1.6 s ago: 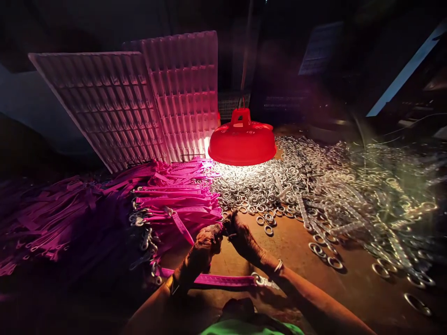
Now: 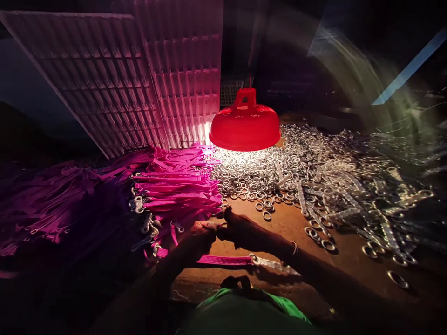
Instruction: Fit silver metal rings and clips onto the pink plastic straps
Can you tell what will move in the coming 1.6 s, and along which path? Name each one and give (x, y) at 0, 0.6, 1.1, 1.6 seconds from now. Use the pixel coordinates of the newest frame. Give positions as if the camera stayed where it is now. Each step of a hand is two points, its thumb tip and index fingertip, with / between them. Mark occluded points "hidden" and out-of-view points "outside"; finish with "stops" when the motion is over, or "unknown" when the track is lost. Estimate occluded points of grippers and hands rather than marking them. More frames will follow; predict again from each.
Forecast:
pink plastic strap with clip: (175, 239) (178, 274) (179, 281) (176, 269)
silver metal link strip with ring: (220, 219) (231, 268) (230, 274) (231, 261)
left hand: (224, 225)/(219, 236) (232, 271)/(224, 294) (234, 277)/(230, 295) unknown
right hand: (221, 229)/(221, 231) (238, 283)/(234, 277) (236, 293)/(238, 294) (241, 279)/(239, 278)

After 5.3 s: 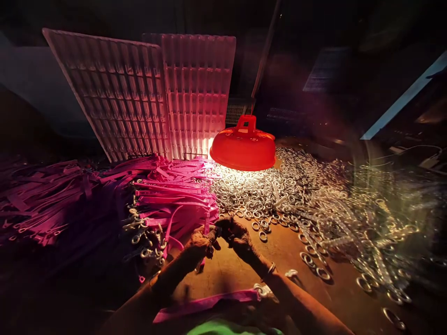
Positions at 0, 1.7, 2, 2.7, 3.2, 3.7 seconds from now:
pink plastic strap with clip: (183, 206) (185, 204) (187, 204) (179, 208) (178, 212) (172, 267)
silver metal link strip with ring: (220, 230) (228, 217) (243, 256) (247, 269) (222, 265) (232, 291)
right hand: (221, 233)/(217, 228) (225, 216)/(223, 214) (225, 224)/(220, 215) (221, 231)/(220, 231) (226, 286)/(219, 263) (225, 309)/(226, 300)

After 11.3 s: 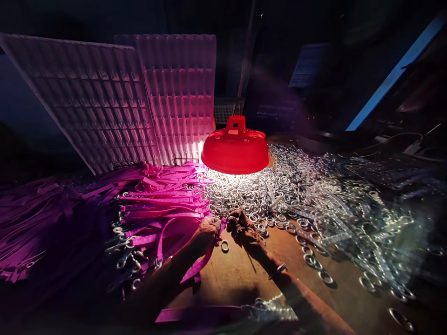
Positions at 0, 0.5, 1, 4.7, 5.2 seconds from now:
pink plastic strap with clip: (199, 265) (204, 283) (200, 291) hidden hidden
pink plastic strap with clip: hidden hidden hidden (200, 242) (190, 250)

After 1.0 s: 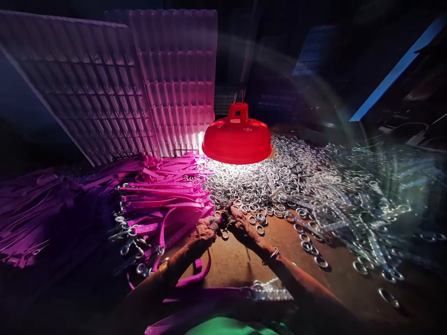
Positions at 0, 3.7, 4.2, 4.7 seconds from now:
pink plastic strap with clip: (203, 274) hidden hidden (199, 296)
pink plastic strap with clip: hidden (202, 230) (192, 237) (179, 247)
silver metal link strip with ring: (227, 223) hidden hidden (266, 287)

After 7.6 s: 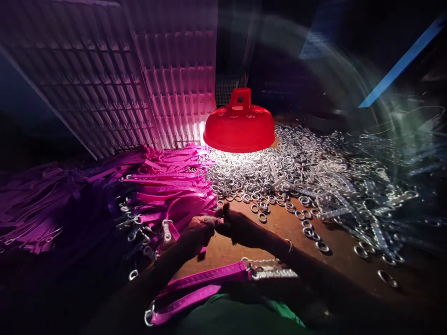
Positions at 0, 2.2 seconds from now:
pink plastic strap with clip: (178, 247) (222, 272)
silver metal link strip with ring: (219, 220) (261, 262)

